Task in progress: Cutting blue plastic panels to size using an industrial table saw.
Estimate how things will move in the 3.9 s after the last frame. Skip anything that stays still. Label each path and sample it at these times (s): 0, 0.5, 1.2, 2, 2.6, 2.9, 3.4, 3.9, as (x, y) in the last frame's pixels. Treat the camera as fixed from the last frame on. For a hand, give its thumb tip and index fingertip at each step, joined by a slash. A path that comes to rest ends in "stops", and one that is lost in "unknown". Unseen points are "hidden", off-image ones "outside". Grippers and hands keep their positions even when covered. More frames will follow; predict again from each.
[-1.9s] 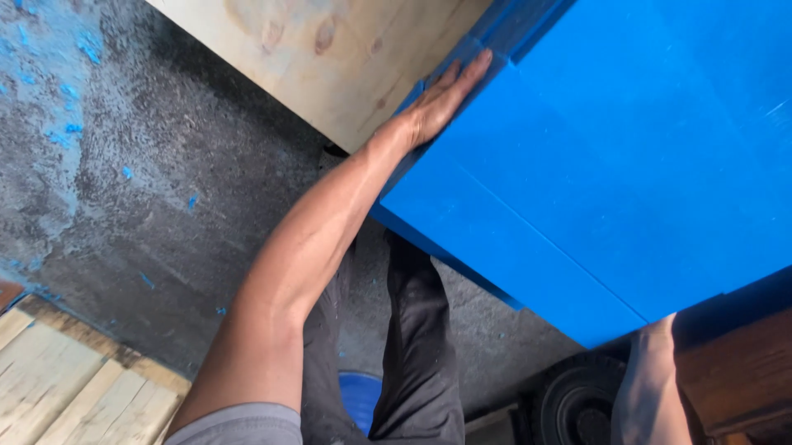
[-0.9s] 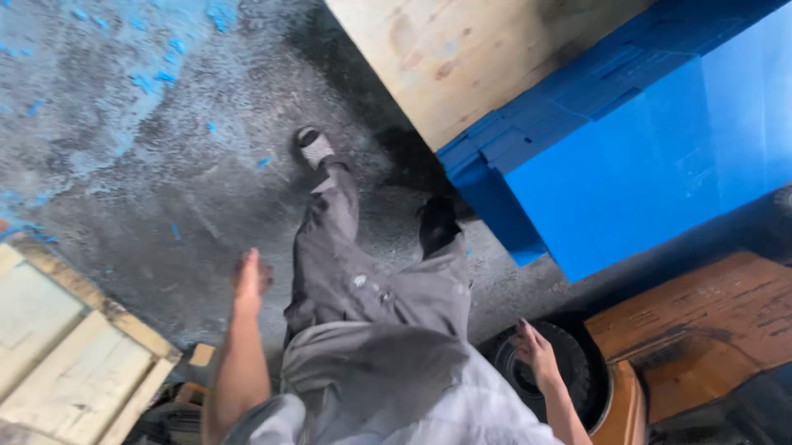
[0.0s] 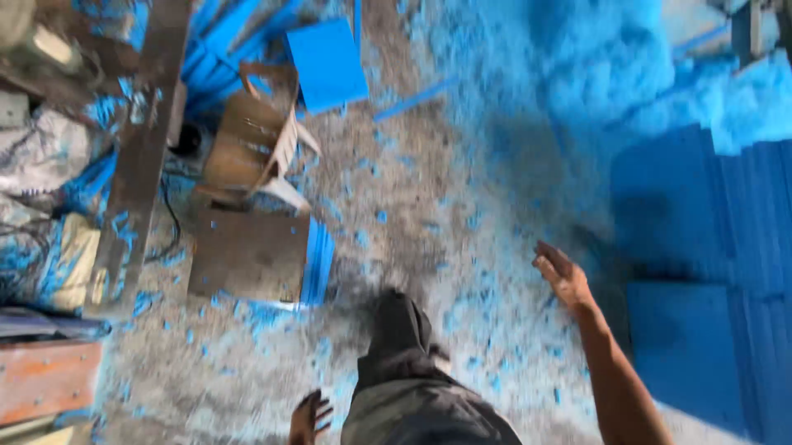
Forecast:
left hand: (317, 380)/(324, 377) (275, 149)/(278, 155) unknown
right hand: (537, 251)/(540, 237) (450, 36)/(447, 42) outside outside outside outside outside outside

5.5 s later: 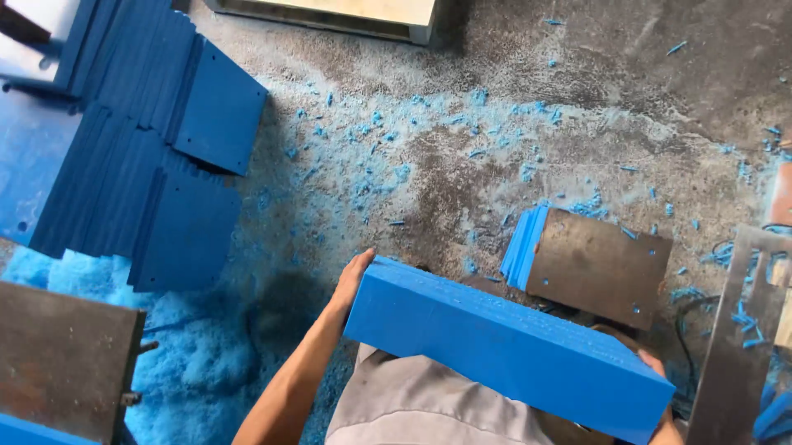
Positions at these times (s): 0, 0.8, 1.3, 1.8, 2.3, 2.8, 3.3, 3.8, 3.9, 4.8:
stack of blue plastic strips: (507, 346) outside outside outside outside outside outside outside outside outside
left hand: (367, 254)/(373, 257) outside/(392, 12) outside outside outside outside outside outside outside outside
right hand: (640, 352)/(623, 350) (648, 20)/(636, 32) outside outside outside outside outside outside outside unknown

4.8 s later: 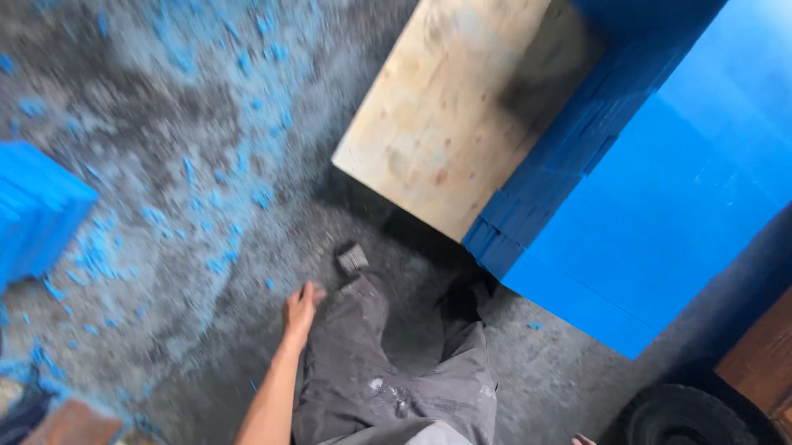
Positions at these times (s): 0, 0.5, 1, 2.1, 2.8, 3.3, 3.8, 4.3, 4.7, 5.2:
left hand: (309, 284)/(317, 289) (171, 326)/(172, 320) (86, 334)/(107, 329) outside outside outside outside outside outside outside

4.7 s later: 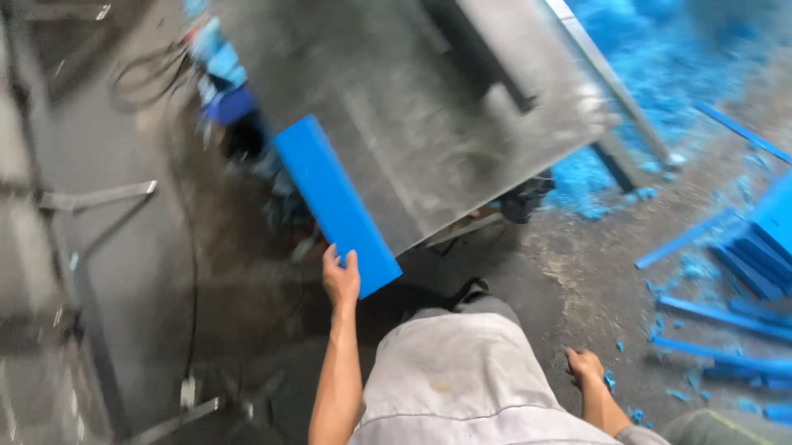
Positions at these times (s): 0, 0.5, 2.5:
blue plastic strip: (337, 205) hidden (328, 144)
left hand: (351, 252)/(332, 244) (431, 256)/(434, 253) (445, 300)/(440, 300)
right hand: (561, 344)/(566, 350) (509, 368)/(510, 367) (601, 309)/(596, 307)

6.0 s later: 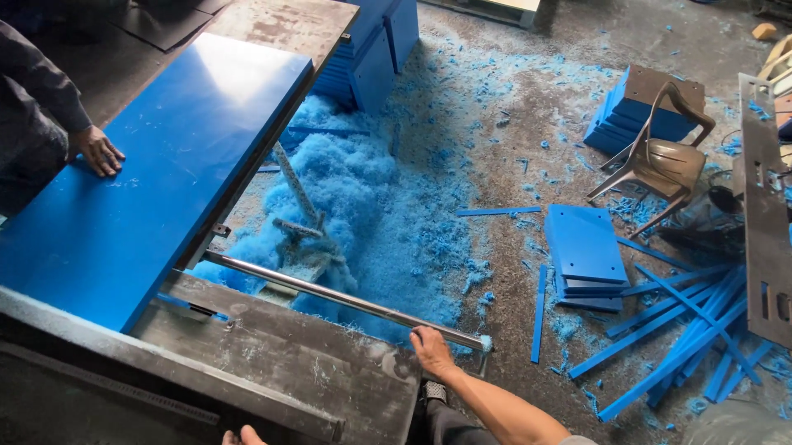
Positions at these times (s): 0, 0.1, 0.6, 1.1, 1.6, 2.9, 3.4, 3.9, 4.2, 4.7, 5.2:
right hand: (412, 333)/(413, 331) (407, 339)/(411, 346) (422, 339)/(423, 344) (440, 329)/(443, 335) (435, 322)/(437, 328) (434, 322)/(437, 329) (435, 321)/(438, 329) (432, 320)/(435, 327) (428, 317)/(431, 323) (423, 312)/(426, 318) (248, 353)/(232, 345)

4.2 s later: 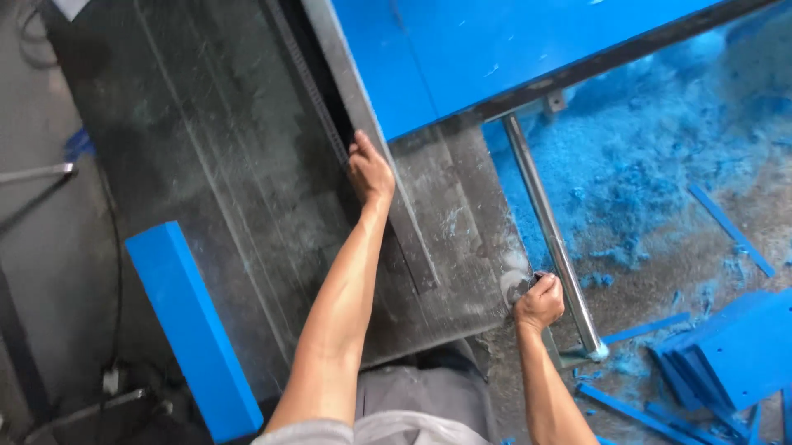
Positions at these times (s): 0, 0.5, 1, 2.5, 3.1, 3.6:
blue plastic strip: hidden hidden (373, 61) (390, 119) (461, 270) (527, 396)
left hand: (357, 134)/(369, 147) (356, 130)/(367, 150) (355, 123)/(366, 143) (347, 116)/(347, 131) (341, 117)/(340, 123) (343, 136)/(345, 132)
right hand: (549, 273)/(541, 273) (552, 266)/(543, 267) (400, 132)/(394, 109) (414, 225)/(402, 196) (455, 343)/(469, 298) outside/(554, 426)

